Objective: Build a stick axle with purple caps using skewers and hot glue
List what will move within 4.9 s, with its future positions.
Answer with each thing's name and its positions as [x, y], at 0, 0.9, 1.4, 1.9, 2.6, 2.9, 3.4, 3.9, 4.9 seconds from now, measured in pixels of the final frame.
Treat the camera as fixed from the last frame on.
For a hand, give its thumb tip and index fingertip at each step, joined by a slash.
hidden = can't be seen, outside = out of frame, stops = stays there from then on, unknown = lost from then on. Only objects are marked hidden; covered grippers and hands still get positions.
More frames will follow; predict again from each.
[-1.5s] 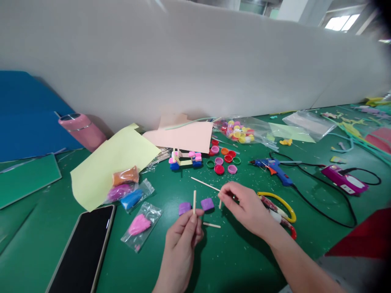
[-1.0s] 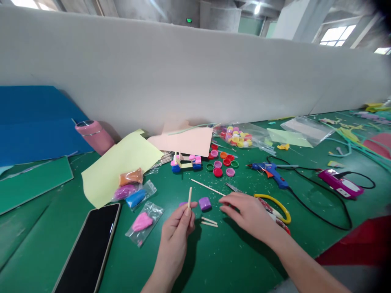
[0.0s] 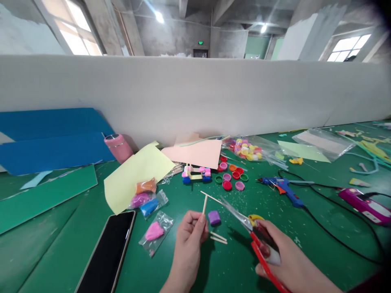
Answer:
scissors with red and yellow handles: [255, 238] [239, 248] [241, 249] stops
wooden stick: [205, 206] [214, 218] [218, 222] stops
left hand: [203, 213]/[203, 223] [209, 227]/[210, 229] [208, 232]/[213, 233] [209, 231]/[212, 234] [210, 229]/[209, 236] stops
right hand: [258, 261]/[249, 225] [245, 285]/[236, 230] [247, 261]/[241, 248] [244, 262]/[238, 246] [239, 262]/[237, 243] [241, 262]/[242, 253] [237, 263]/[240, 252] [239, 265]/[242, 252] [238, 267]/[241, 251]

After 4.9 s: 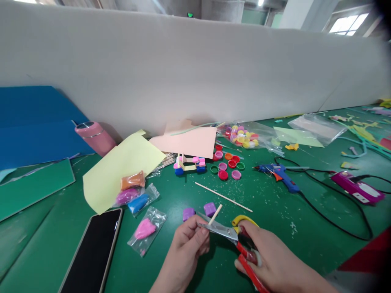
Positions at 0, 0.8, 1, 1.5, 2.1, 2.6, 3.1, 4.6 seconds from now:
scissors with red and yellow handles: [241, 244] [240, 242] [241, 243] [250, 234] [272, 209] [279, 215] stops
wooden stick: [214, 216] [213, 214] [214, 217] [194, 204] [219, 219] [214, 224] [213, 223] [197, 215]
left hand: [207, 227]/[206, 235] [206, 225]/[207, 233] [205, 228]/[207, 235] [191, 216]/[195, 226] [210, 228]/[215, 233] [204, 229]/[209, 223] [199, 232]/[208, 224] [199, 219]/[204, 215]
right hand: [237, 262]/[240, 245] [235, 259]/[239, 243] [237, 262]/[239, 245] [246, 246]/[244, 222] [268, 214]/[266, 200] [217, 224]/[216, 227] [215, 221]/[217, 229] [206, 220]/[202, 234]

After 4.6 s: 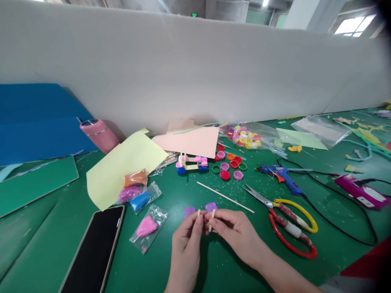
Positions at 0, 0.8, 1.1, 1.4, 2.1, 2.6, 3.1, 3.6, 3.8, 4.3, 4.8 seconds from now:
scissors with red and yellow handles: [281, 216] [281, 216] [281, 215] [282, 217] [246, 237] [244, 239] [243, 240] [243, 243] [243, 244] [243, 244] [250, 229]
wooden stick: [199, 214] [201, 216] [192, 222] [191, 221] [190, 224] [193, 226] stops
short wooden stick: [213, 217] [207, 215] [205, 215] [204, 213] [206, 220] hidden hidden hidden hidden hidden hidden
left hand: [201, 218]/[206, 215] [206, 217]/[209, 224] [203, 216]/[203, 223] [202, 214]/[203, 221] [201, 219]/[206, 221] [204, 222]/[207, 222] [205, 223]/[208, 224] [205, 224]/[209, 226] [205, 225]/[210, 228] [205, 223]/[207, 232] [206, 220]/[212, 227]
right hand: [209, 219]/[204, 233] [240, 213]/[240, 213] [289, 226]/[282, 208] [294, 233]/[285, 211] [251, 263]/[240, 223] [248, 265]/[237, 223] [245, 268]/[238, 235] [243, 260]/[244, 249] [243, 261]/[245, 251] [239, 260]/[243, 250] [240, 240]/[246, 233]

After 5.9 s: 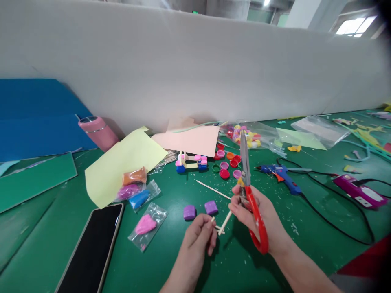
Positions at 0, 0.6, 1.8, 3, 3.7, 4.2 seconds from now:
scissors with red and yellow handles: [250, 194] [230, 214] [240, 240] [240, 240] [240, 235] [242, 239]
wooden stick: [213, 221] hidden [197, 219] [198, 223] stops
left hand: [212, 220]/[214, 232] [219, 228]/[226, 238] [199, 220]/[202, 219] [201, 223]/[205, 228] [201, 220]/[203, 221] [203, 222]/[205, 226]
right hand: [222, 206]/[230, 195] [213, 225]/[217, 208] [238, 260]/[239, 242] [234, 256]/[239, 245] [232, 253]/[242, 244] [236, 259]/[244, 245]

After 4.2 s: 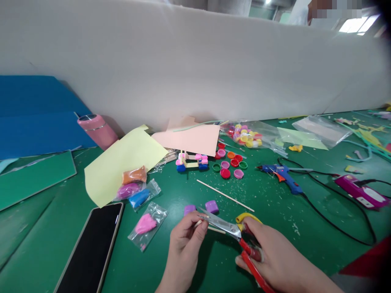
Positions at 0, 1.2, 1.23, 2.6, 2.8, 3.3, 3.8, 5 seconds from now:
scissors with red and yellow handles: [244, 239] [279, 216] stops
wooden stick: [199, 223] [213, 221] [213, 221] [214, 231] [213, 228] [214, 228] stops
left hand: [204, 222]/[207, 226] [216, 222]/[219, 231] [216, 222]/[219, 232] [213, 219]/[216, 231] [213, 220]/[216, 230] [213, 220]/[216, 231] stops
right hand: [237, 259]/[245, 246] [216, 219]/[211, 218] [215, 218]/[211, 218] [213, 216]/[211, 218] [212, 220]/[210, 218] [213, 217]/[215, 222] stops

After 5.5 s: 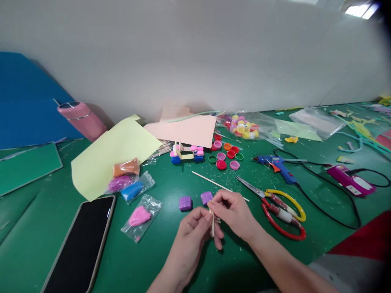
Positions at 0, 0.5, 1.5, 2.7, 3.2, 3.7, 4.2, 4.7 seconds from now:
wooden stick: [213, 222] [213, 212] [213, 212] [193, 195] [194, 195] [168, 196] [166, 197] [170, 199]
short wooden stick: [211, 212] [215, 211] [215, 210] [202, 246] [202, 246] [202, 246] [208, 230] [211, 230]
left hand: [212, 213]/[214, 223] [213, 214]/[218, 223] [214, 217]/[216, 225] [194, 205]/[196, 206] [195, 205]/[195, 207] [167, 210]/[169, 206] [163, 211]/[165, 210] [166, 209]/[166, 214]
right hand: [206, 202]/[212, 212] [208, 196]/[215, 206] [210, 196]/[214, 204] [256, 204]/[254, 199] [271, 208]/[269, 199] [223, 227]/[216, 221] [209, 228]/[211, 233] [211, 227]/[209, 218]

